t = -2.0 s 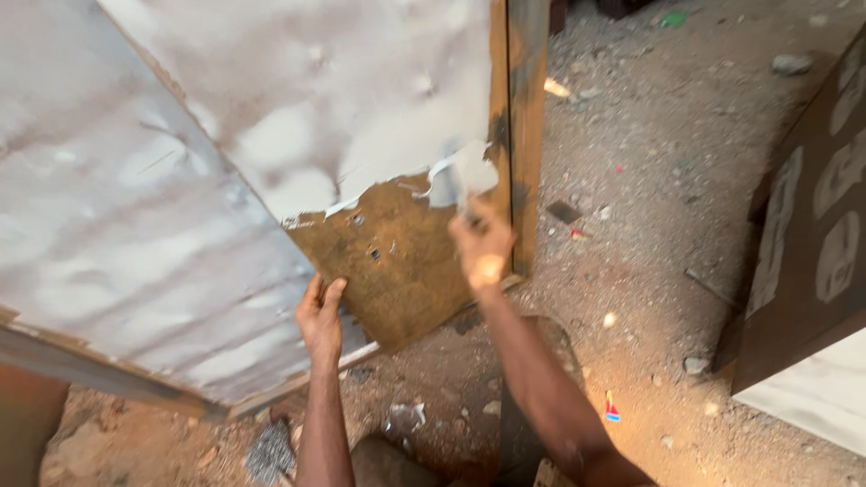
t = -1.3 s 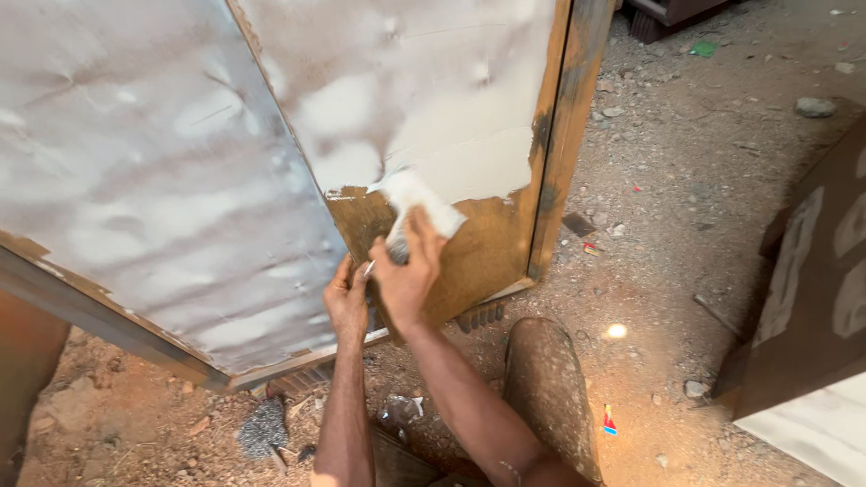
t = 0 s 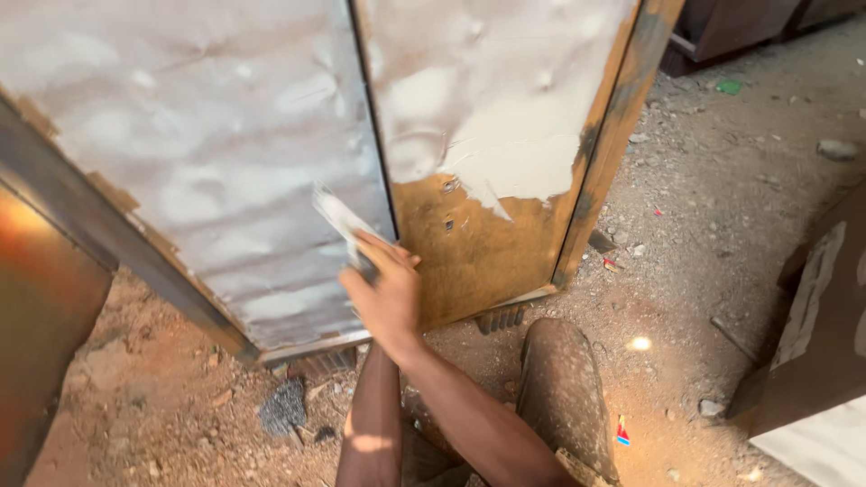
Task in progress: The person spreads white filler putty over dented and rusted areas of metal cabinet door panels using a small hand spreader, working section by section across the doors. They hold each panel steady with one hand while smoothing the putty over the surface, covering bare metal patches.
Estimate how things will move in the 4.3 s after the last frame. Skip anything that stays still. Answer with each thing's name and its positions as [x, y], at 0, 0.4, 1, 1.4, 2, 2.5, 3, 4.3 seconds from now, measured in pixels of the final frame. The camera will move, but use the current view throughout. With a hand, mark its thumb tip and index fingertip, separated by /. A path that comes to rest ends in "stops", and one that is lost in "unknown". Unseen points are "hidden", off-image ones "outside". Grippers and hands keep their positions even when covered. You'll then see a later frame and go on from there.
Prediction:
putty spreader: [348, 227] [510, 239] [578, 131] [453, 166] [508, 230] [509, 262] [525, 218] [485, 278]
metal cabinet door with lock holes: [490, 162] [476, 162] [469, 175] stops
left hand: [417, 253]/[398, 233] [411, 249]/[391, 230] [406, 256]/[386, 237] [410, 254]/[392, 233] [403, 256]/[389, 240] [405, 258]/[386, 241] [406, 261]/[389, 243] [404, 268]/[390, 248]
right hand: [358, 264]/[368, 231] [495, 271]/[510, 241] [566, 158]/[572, 146] [449, 210]/[461, 181] [497, 267]/[513, 240] [506, 294]/[513, 271] [521, 266]/[530, 248] [483, 312]/[484, 287]

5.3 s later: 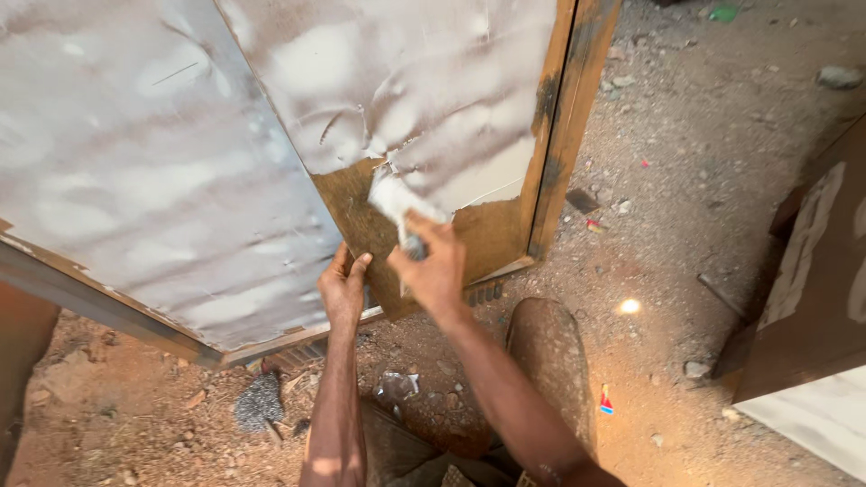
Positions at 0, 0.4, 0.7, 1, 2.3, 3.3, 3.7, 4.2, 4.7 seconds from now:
putty spreader: [405, 208] [456, 258] [444, 240] [471, 261] [430, 293] [384, 240] [341, 218] [395, 205] [366, 235]
metal cabinet door with lock holes: [429, 139] [431, 138] [431, 139] [439, 140] [452, 140] stops
left hand: [366, 258]/[351, 236] [370, 257]/[356, 238] [372, 266]/[357, 248] [375, 267]/[363, 249] [396, 297]/[385, 278] [389, 286]/[388, 270] [374, 288]/[377, 270] [379, 281]/[377, 263] [382, 280]/[378, 263]
right hand: [404, 249]/[410, 215] [455, 298]/[455, 269] [430, 270]/[443, 239] [468, 285]/[477, 255] [456, 304]/[440, 289] [380, 292]/[388, 261] [321, 269]/[339, 243] [386, 257]/[394, 233] [364, 283]/[368, 257]

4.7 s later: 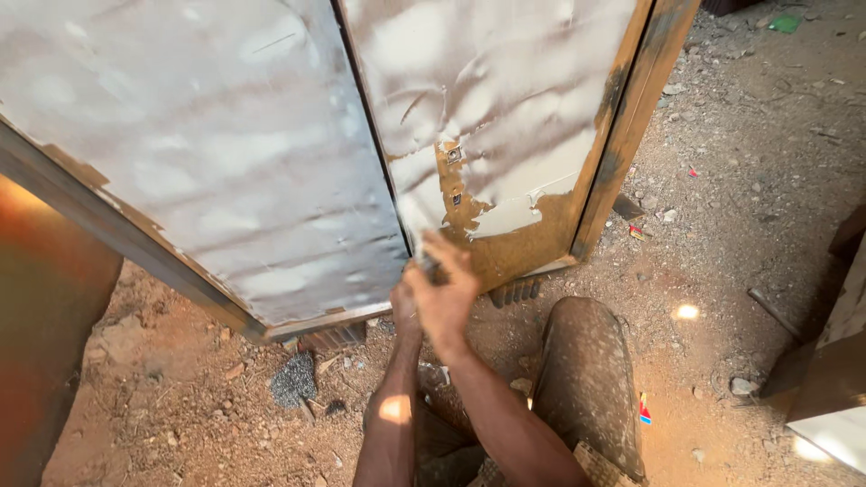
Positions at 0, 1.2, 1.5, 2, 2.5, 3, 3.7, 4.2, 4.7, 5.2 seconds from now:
putty spreader: [419, 221] [446, 220] [441, 207] [411, 226] [425, 209] [448, 203] [471, 280] [520, 290] [515, 266] [580, 241]
metal cabinet door with lock holes: [501, 135] [504, 134] [504, 134] [504, 136] [500, 137] [499, 135] [488, 133] [492, 146] [531, 122] [540, 93]
left hand: [425, 270]/[421, 254] [431, 273]/[415, 255] [428, 274]/[419, 260] [432, 276]/[424, 260] [428, 277]/[422, 262] [427, 276]/[413, 259] [424, 275]/[406, 261] [417, 283]/[403, 267] [428, 280]/[413, 269] [444, 268]/[425, 255]
right hand: [414, 267]/[419, 241] [445, 263]/[451, 240] [435, 254]/[447, 229] [407, 271]/[415, 243] [403, 251]/[415, 228] [442, 251]/[452, 225] [495, 311]/[484, 284] [517, 328]/[518, 303] [504, 301]/[503, 281] [588, 269]/[581, 245]

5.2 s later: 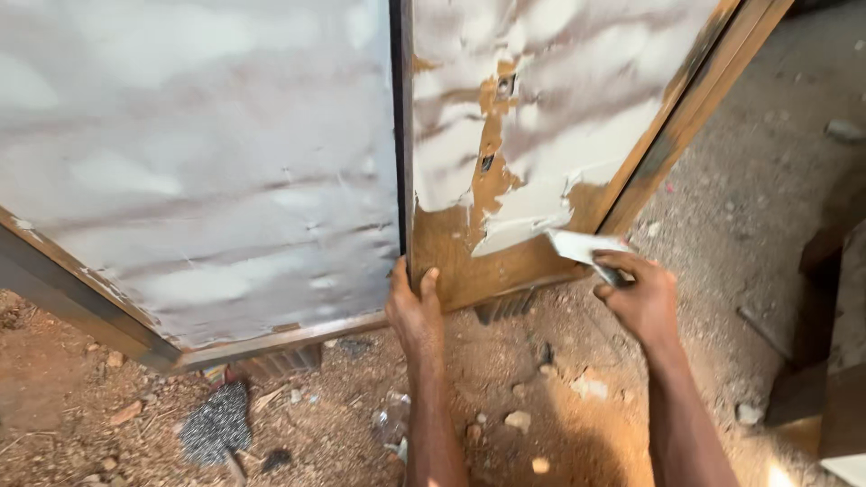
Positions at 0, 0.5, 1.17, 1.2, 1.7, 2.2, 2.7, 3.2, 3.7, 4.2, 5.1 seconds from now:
putty spreader: [589, 249] [555, 23] [580, 23] [575, 19] [557, 237] [526, 248] [593, 199] [442, 247] [490, 284] [621, 135] [371, 300]
metal cabinet door with lock holes: [566, 68] [561, 78] [561, 85] [561, 85] [542, 71] [488, 79] [490, 81] [501, 84] [501, 71] [471, 77] [513, 76]
left hand: [431, 274]/[406, 257] [431, 272]/[411, 257] [432, 271]/[410, 255] [432, 271]/[408, 256] [420, 282]/[400, 262] [396, 302]/[375, 286] [398, 305]/[378, 289] [383, 316]/[379, 296] [399, 302]/[379, 285] [386, 305]/[370, 290] [362, 333]/[354, 308]
right hand: [597, 281]/[589, 254] [662, 41]/[612, 24] [682, 39]/[629, 22] [678, 46]/[633, 24] [549, 281]/[563, 257] [511, 289]/[525, 259] [575, 242]/[587, 219] [415, 284]/[435, 260] [487, 315]/[496, 286] [600, 176]/[613, 155] [371, 343]/[380, 300]

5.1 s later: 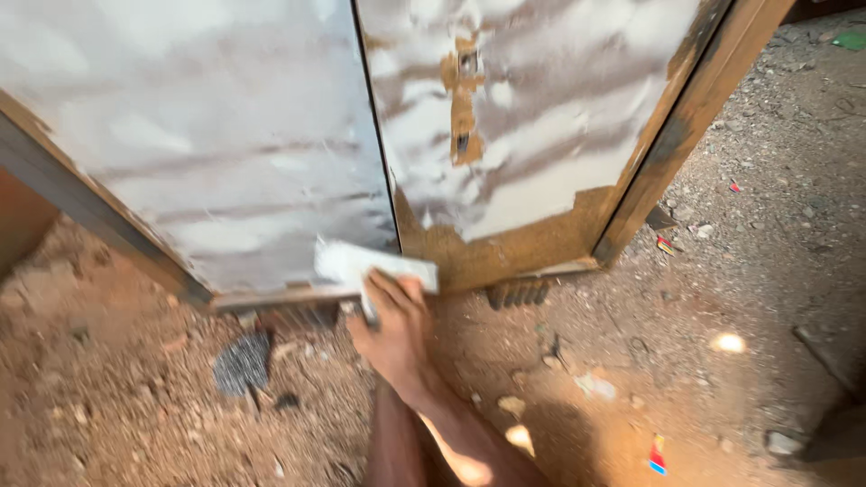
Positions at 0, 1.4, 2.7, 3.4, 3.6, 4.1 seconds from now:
putty spreader: [375, 268] [559, 180] [460, 216] [397, 213] [368, 251] [585, 234]
metal cabinet door with lock holes: [541, 54] [538, 65] [549, 59] [551, 59] [547, 62] [491, 63]
left hand: [373, 301]/[367, 276] [404, 279]/[401, 261] [409, 279]/[406, 262] [408, 286]/[411, 269] [405, 286]/[406, 270] [394, 293]/[388, 278]
right hand: [372, 308]/[383, 269] [533, 217]/[551, 197] [449, 264]/[461, 240] [384, 261]/[392, 239] [373, 295]/[380, 265] [559, 275]/[584, 251]

